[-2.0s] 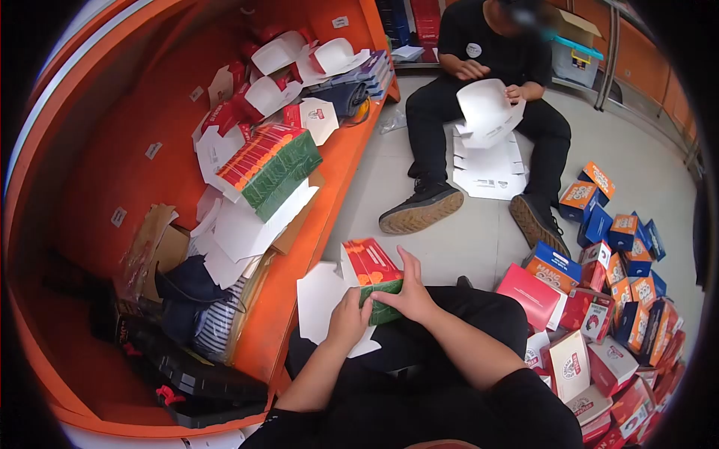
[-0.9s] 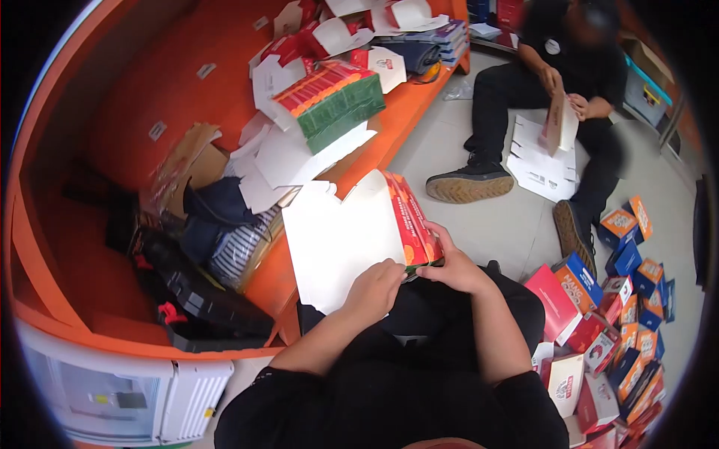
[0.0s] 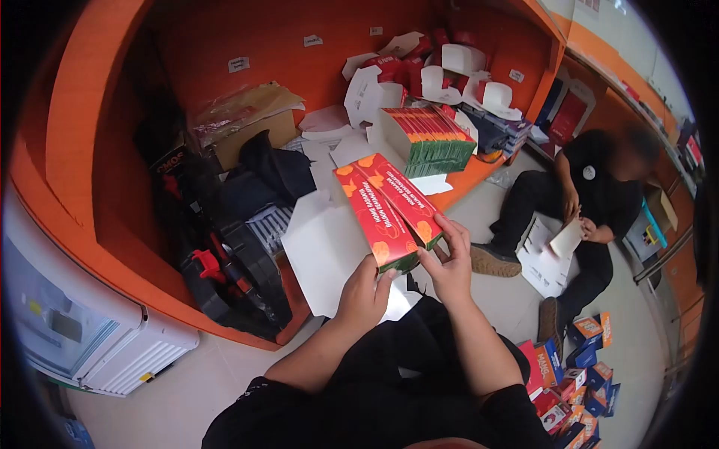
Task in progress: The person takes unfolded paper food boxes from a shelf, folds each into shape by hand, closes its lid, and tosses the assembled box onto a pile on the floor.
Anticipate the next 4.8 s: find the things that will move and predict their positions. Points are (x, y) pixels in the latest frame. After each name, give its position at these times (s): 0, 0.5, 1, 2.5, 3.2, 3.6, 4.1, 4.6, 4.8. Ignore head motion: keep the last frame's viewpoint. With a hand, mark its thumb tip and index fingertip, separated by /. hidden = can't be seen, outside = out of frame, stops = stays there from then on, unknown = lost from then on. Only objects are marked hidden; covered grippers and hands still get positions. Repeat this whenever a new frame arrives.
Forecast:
small stack of nested red and green food boxes: (407, 202) (412, 184) (364, 155) stops
red and green paper food box: (365, 224) (337, 231) (427, 270) (436, 357) (424, 342) (406, 336) (380, 335) (385, 339) (376, 342)
left hand: (390, 273)/(388, 262) (374, 303)/(370, 287) (383, 346)/(394, 346) (405, 303)/(402, 285) (420, 303)/(416, 280) (383, 301)/(383, 285) (351, 293)/(353, 282) (350, 310)/(349, 310) (355, 314)/(351, 304)
right hand: (417, 252)/(437, 216) (417, 223)/(436, 199) (465, 180)/(454, 168) (515, 368)/(503, 312) (466, 323)/(461, 317) (446, 310)/(439, 305) (426, 295)/(426, 280) (422, 305)/(417, 302) (421, 306)/(420, 303)

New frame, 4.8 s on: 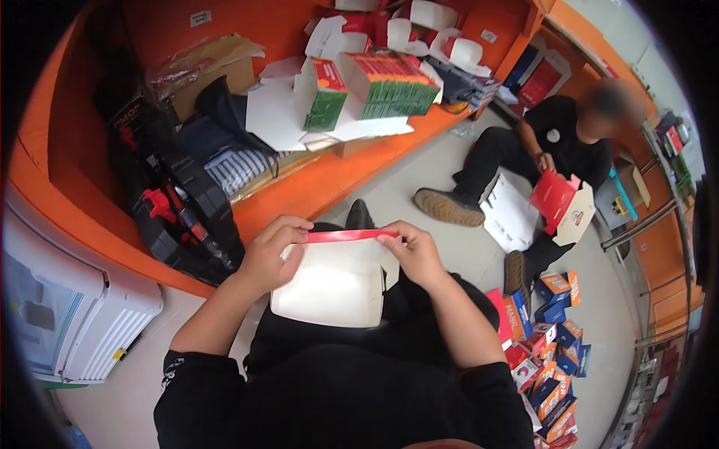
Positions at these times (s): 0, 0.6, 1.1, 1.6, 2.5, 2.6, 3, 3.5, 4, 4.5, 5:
red and green paper food box: (333, 277) (336, 297) (337, 267) (345, 258) (335, 265) (338, 266) (331, 260) (339, 253) (352, 249) (417, 268) (484, 272)
left hand: (308, 246)/(303, 235) (323, 260)/(321, 253) (281, 247)/(300, 236) (303, 270)/(295, 238) (299, 276)/(289, 248) (306, 287)/(294, 254) (295, 270)/(280, 241) (307, 269)/(290, 237) (328, 279)/(315, 234) (405, 267)/(384, 221) (430, 304)/(435, 277)
right hand: (379, 239)/(378, 236) (355, 271)/(356, 258) (405, 256)/(391, 244) (384, 270)/(390, 245) (365, 294)/(385, 251) (366, 301)/(386, 252) (374, 279)/(384, 251) (378, 278)/(387, 250) (378, 283)/(415, 244) (427, 277)/(456, 248) (477, 302)/(486, 292)

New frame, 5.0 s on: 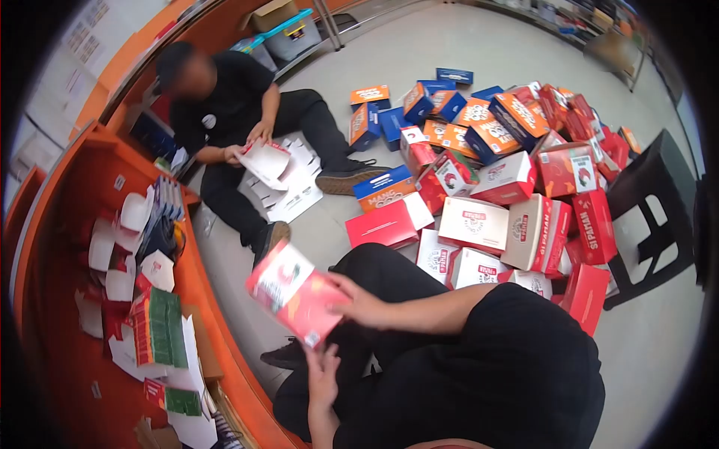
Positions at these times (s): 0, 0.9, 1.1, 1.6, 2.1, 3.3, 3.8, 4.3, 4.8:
small stack of nested red and green food boxes: (174, 400) (174, 400) (174, 400) (170, 397) (168, 387) (168, 386) (165, 399) (160, 386) (154, 385)
red and green paper food box: hidden hidden hidden hidden hidden hidden (179, 422) (179, 441) (177, 447)
left hand: (329, 354)/(306, 337) (278, 383)/(272, 374) (225, 412)/(215, 408) (181, 406)/(177, 403) (178, 397)/(178, 395) (177, 395)/(176, 393) (185, 415)/(185, 411) (188, 441)/(187, 436) outside
right hand: (327, 306)/(325, 279) (310, 318)/(297, 308) (267, 332)/(257, 325) (309, 333)/(303, 323) (308, 334)/(303, 324) (266, 362)/(252, 360) (196, 411)/(177, 414) (186, 389)/(170, 380) (171, 386)/(169, 384)

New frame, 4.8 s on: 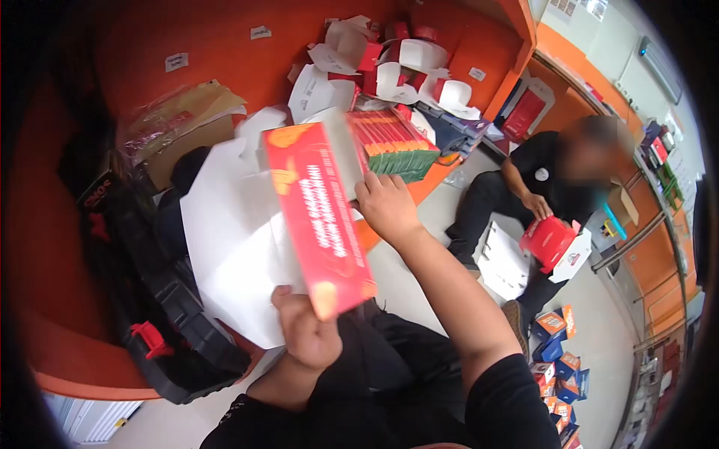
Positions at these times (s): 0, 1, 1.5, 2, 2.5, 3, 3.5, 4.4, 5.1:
small stack of nested red and green food boxes: (346, 157) (318, 169) stops
red and green paper food box: (298, 224) (452, 266) (460, 298) (453, 314) (453, 308) (464, 326) (465, 335) (423, 339) (405, 347)
left hand: (324, 302)/(323, 292) (414, 284)/(392, 250) (442, 284)/(440, 269) (429, 291)/(430, 280) (421, 283)/(423, 283) (423, 299)/(423, 298) (427, 303)/(429, 305) (403, 304)/(400, 295) (380, 303)/(373, 280)
right hand: (363, 196)/(366, 192) (502, 285)/(483, 269) (498, 290)/(477, 280) (493, 293)/(472, 283) (515, 300)/(491, 285) (546, 329)/(506, 290) (529, 337)/(503, 300) (453, 320)/(437, 318) (442, 318)/(432, 307)

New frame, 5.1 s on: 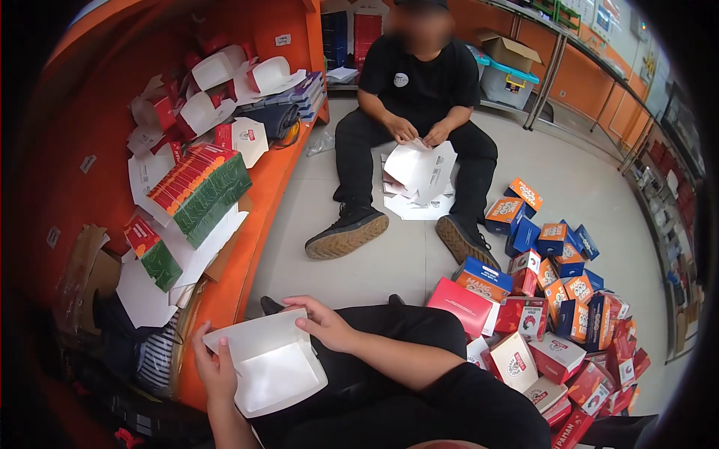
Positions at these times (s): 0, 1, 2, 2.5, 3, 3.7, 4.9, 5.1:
red and green paper food box: (272, 365) (281, 381) (286, 398) (291, 389) (254, 375) (254, 379) (243, 385) (249, 381)
left hand: (223, 340)/(208, 323) (226, 373)/(225, 376) (261, 384)/(257, 380) (247, 379)/(250, 372) (198, 369)/(192, 355) (237, 405)/(209, 385) (235, 418)/(206, 383) (235, 406)/(207, 385)
right hand: (293, 320)/(282, 313) (293, 332)/(285, 327) (284, 371)/(284, 364) (297, 358)/(298, 349) (293, 332)/(285, 322) (283, 371)/(271, 343) (288, 391)/(270, 347) (285, 385)/(272, 345)

